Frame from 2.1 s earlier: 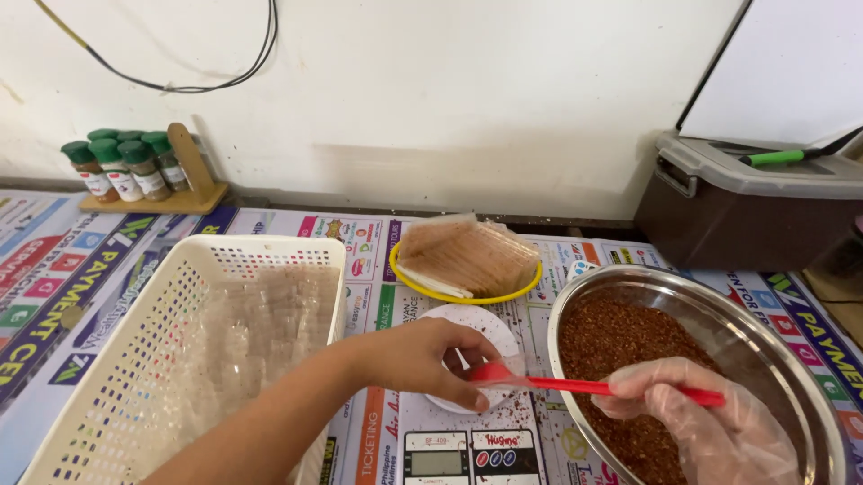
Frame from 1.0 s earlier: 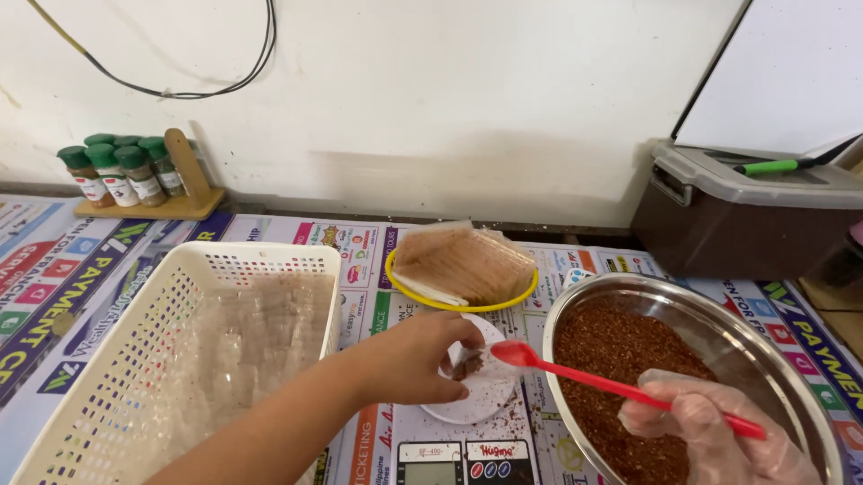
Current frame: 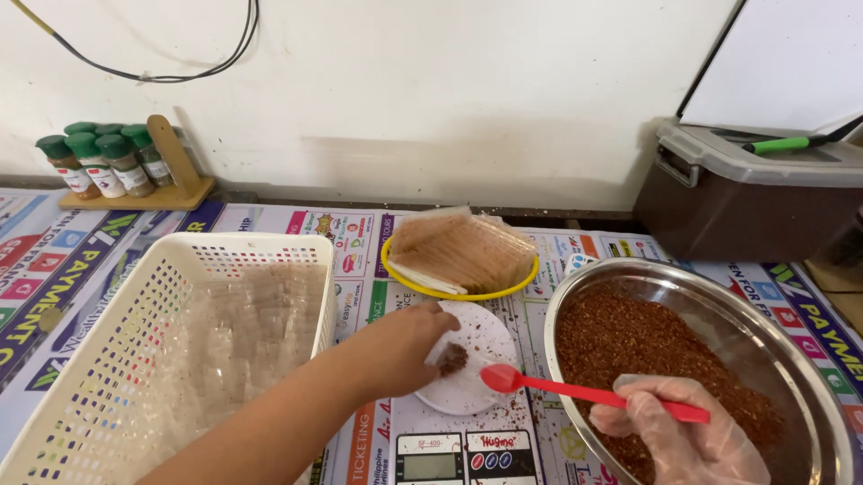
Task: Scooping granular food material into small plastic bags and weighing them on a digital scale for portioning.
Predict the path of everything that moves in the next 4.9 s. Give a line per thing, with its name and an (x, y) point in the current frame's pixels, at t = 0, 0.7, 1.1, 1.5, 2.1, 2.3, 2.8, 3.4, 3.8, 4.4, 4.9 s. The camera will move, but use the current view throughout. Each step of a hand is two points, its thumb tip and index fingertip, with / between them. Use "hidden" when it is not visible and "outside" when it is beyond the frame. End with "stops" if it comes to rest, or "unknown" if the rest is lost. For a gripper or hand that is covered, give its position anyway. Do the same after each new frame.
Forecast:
red plastic spoon: (591, 395) (632, 440) (615, 392) (649, 399) (620, 449) (633, 435) (640, 444) (606, 447) (596, 418) (629, 436) (654, 440)
left hand: (428, 368)/(458, 327) (427, 354)/(449, 340) (424, 362)/(447, 343) (430, 373)/(452, 347) (431, 400)/(461, 366) (429, 379)/(458, 335) (427, 376)/(461, 325) (434, 385)/(463, 356) (430, 395)/(447, 375) (435, 339)/(435, 308) (425, 349)/(428, 322)
right hand: (640, 396)/(623, 387) (689, 437)/(666, 439) (675, 389)/(660, 385) (749, 402)/(718, 394) (698, 417)/(672, 425) (716, 415)/(684, 415) (724, 412)/(691, 419) outside/(651, 464) (637, 441)/(616, 426) (679, 440)/(654, 433) (718, 433)/(692, 432)

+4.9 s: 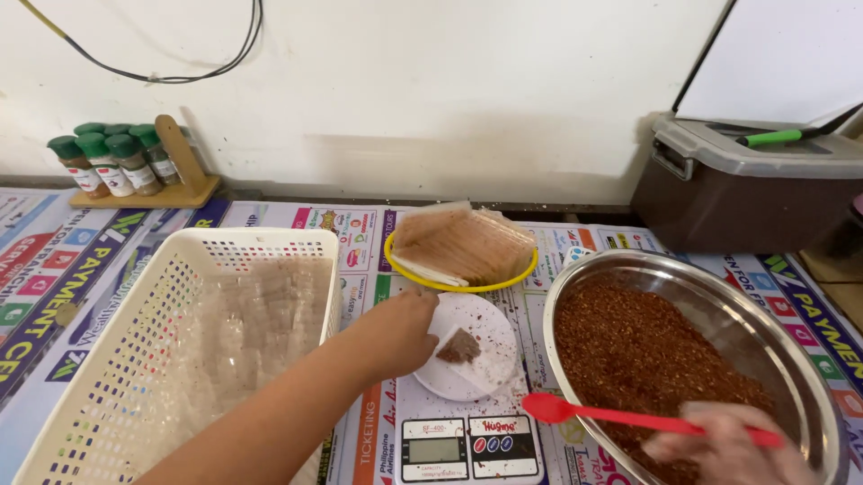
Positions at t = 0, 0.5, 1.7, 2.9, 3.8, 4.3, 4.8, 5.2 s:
red plastic spoon: (650, 422) (667, 410) (652, 315) (630, 285) (633, 285) (642, 284) (648, 286) (629, 289)
small clear plastic bag: (473, 357) (473, 357) (453, 307) (449, 290) (453, 314) (455, 319) (454, 323) (337, 242)
left hand: (430, 338)/(433, 312) (432, 402)/(434, 293) (448, 306)/(437, 319) (447, 305)/(431, 309) (461, 334)/(449, 314) (452, 317)/(454, 300) (449, 319)/(435, 334) (342, 243)/(339, 249)
right hand: (711, 413)/(687, 414) (755, 405)/(717, 400) (714, 304)/(696, 308) (651, 250)/(634, 268) (653, 248)/(637, 269) (664, 248)/(646, 269) (678, 253)/(660, 270) (647, 252)/(635, 273)

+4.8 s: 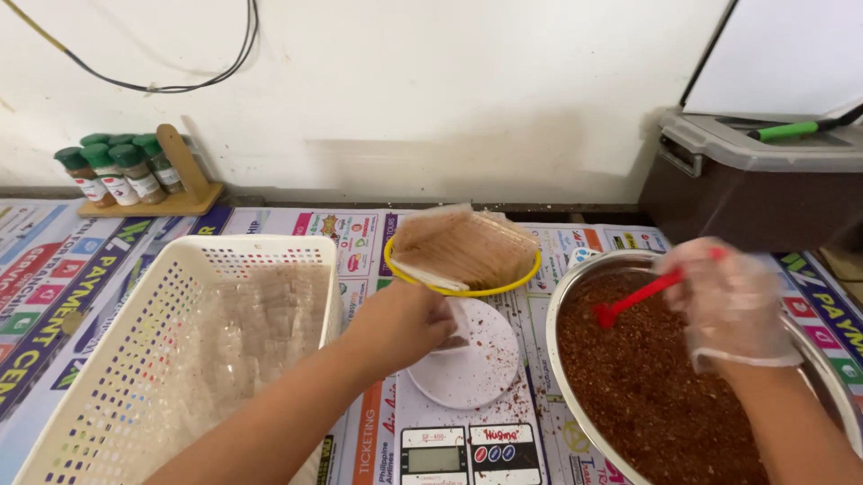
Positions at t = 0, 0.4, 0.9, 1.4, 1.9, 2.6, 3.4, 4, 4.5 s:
red plastic spoon: (654, 287) (635, 290) (637, 289) (639, 289) (636, 292) (635, 290) (635, 289) (634, 290) (685, 290)
small clear plastic bag: (452, 327) (326, 248) (178, 332) hidden hidden hidden hidden hidden hidden
small clear plastic bag: hidden hidden hidden hidden hidden hidden hidden (467, 246) (466, 320)
left hand: (446, 323)/(432, 340) (331, 248)/(329, 255) (145, 324)/(169, 335) (184, 354)/(199, 356) (221, 378)/(211, 362) (451, 267)/(461, 273) (446, 260)/(461, 262) (458, 245)/(457, 226) (466, 330)/(469, 312)
right hand: (685, 253)/(667, 270) (653, 252)/(641, 273) (657, 249)/(643, 269) (658, 250)/(644, 270) (655, 250)/(641, 274) (654, 250)/(640, 274) (654, 250)/(638, 273) (650, 251)/(635, 276) (716, 243)/(687, 276)

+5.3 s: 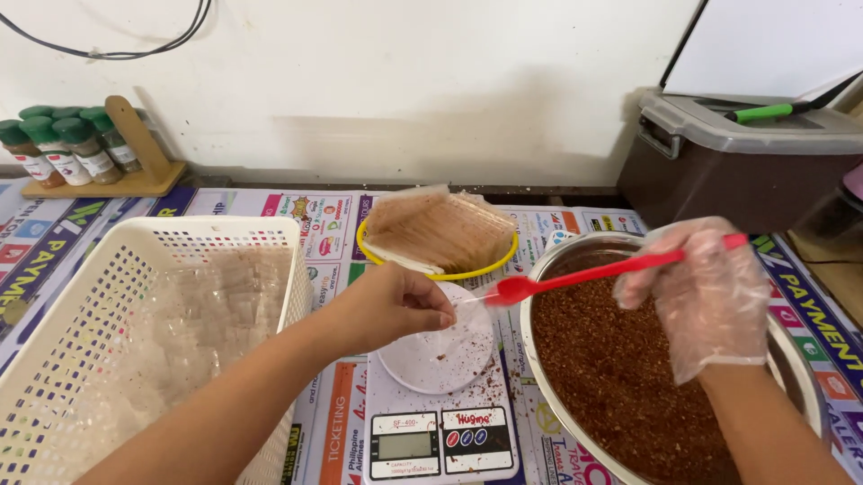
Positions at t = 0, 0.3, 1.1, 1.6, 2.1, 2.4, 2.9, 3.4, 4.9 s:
red plastic spoon: (614, 268) (534, 307) (541, 292) (700, 246) (629, 271) (616, 279) (636, 280) (700, 255) (737, 296)
small clear plastic bag: (461, 307) (456, 321) (469, 314) (449, 317) (457, 322) (460, 319) (459, 324) (458, 322) (452, 328)
left hand: (446, 323)/(448, 325) (461, 331)/(473, 293) (463, 350)/(461, 309) (445, 345)/(450, 295) (446, 351)/(453, 306) (446, 351)/(453, 306) (448, 353)/(455, 308) (446, 353)/(451, 309) (443, 355)/(446, 314)
right hand: (694, 238)/(654, 259) (586, 281)/(557, 283) (592, 277)/(570, 273) (766, 199)/(736, 221) (657, 228)/(631, 239) (628, 238)/(615, 252) (669, 224)/(655, 236) (755, 195)/(735, 206) (748, 222)/(722, 245)

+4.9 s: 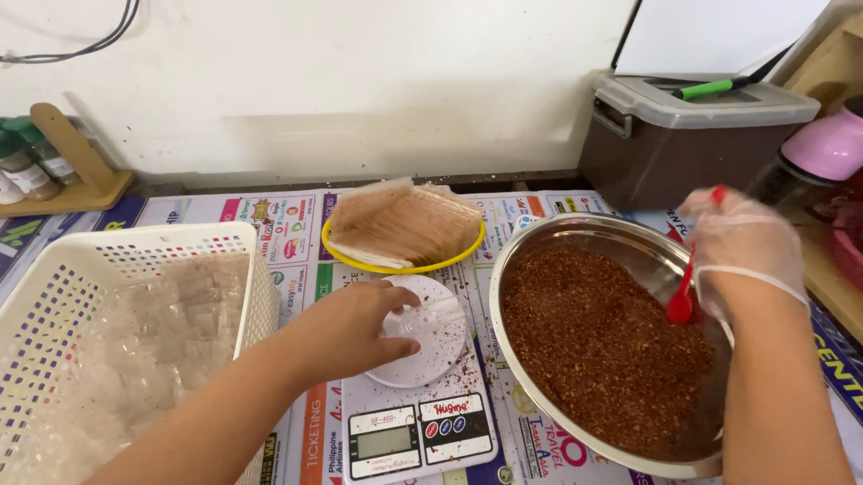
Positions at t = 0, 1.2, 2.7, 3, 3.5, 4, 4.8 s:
red plastic spoon: (692, 265) (582, 273) (622, 250) (622, 246) (629, 196) (666, 183) (732, 332)
small clear plastic bag: (423, 321) (426, 321) (516, 298) (536, 283) (524, 249) (439, 311) (415, 317)
left hand: (416, 348)/(417, 307) (410, 345)/(414, 307) (500, 323)/(483, 291) (528, 314)/(498, 292) (522, 289)/(518, 250) (414, 331)/(435, 304) (382, 314)/(390, 310)
right hand: (697, 195)/(675, 218) (578, 238)/(572, 230) (671, 203)/(666, 212) (683, 202)/(676, 207) (693, 144)/(695, 167) (766, 139)/(743, 166) (775, 363)/(791, 358)

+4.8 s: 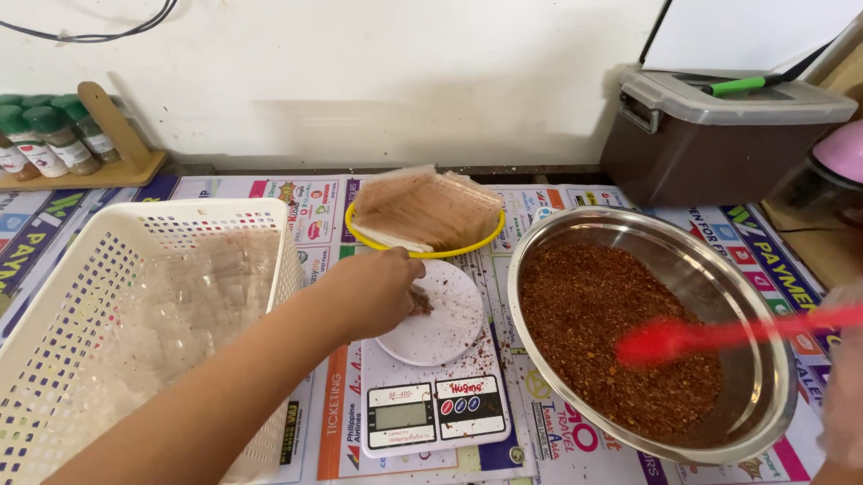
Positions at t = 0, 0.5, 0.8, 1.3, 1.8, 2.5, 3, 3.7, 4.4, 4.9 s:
red plastic spoon: (748, 330) (457, 444) (452, 440) (635, 435) (616, 361) (485, 327) (522, 322) (577, 310) (741, 286) (669, 299)
small clear plastic bag: (431, 299) (425, 303) (423, 306) (421, 306) (420, 303) (415, 304) (425, 294) (423, 299) (427, 294) (423, 309)
left hand: (400, 295)/(407, 291) (395, 276)/(414, 273) (394, 278)/(413, 277) (397, 279)/(414, 278) (394, 283)/(414, 278) (388, 312)/(415, 288) (422, 327)/(421, 291) (424, 332)/(419, 295) (408, 319)/(417, 277) (434, 297)/(425, 251)
right hand: (791, 362)/(808, 357) (463, 458)/(456, 424) (470, 465)/(446, 430) (685, 385)/(650, 386) (681, 410)/(669, 376) (519, 345)/(507, 330) (576, 340)/(560, 325) (664, 327)/(636, 319) (809, 364)/(786, 330) (731, 339)/(709, 316)

